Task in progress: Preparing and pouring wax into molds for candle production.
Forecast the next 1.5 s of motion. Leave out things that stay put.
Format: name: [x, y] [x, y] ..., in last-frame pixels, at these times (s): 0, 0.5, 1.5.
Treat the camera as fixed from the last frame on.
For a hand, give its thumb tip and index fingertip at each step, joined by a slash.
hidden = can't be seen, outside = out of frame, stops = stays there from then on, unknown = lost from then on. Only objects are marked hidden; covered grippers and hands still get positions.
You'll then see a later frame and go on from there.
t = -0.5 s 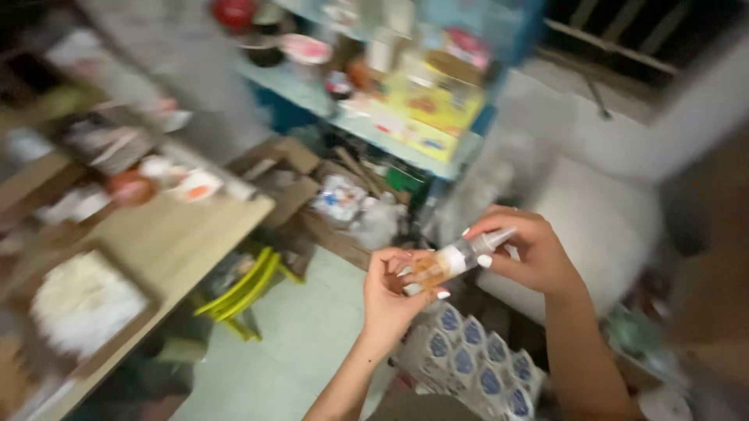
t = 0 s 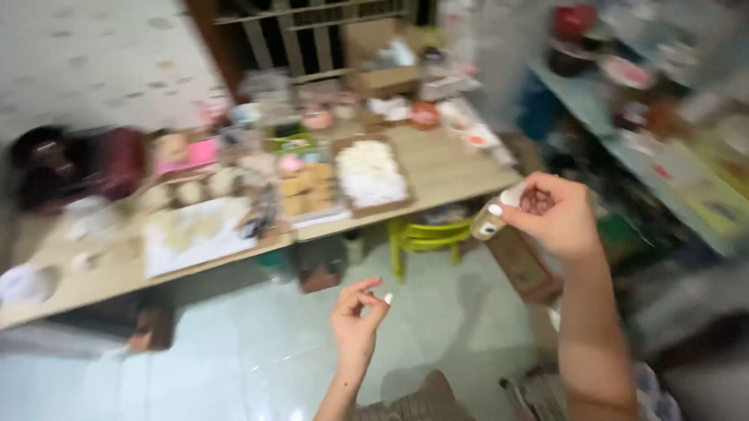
small dropper bottle of amber liquid: [494, 216] [272, 199] [290, 184]
left hand: [384, 296]/[384, 295] [166, 310]/[175, 321] [116, 197]/[115, 203]
right hand: [505, 211]/[515, 204] [270, 179]/[275, 174] [299, 179]/[299, 178]

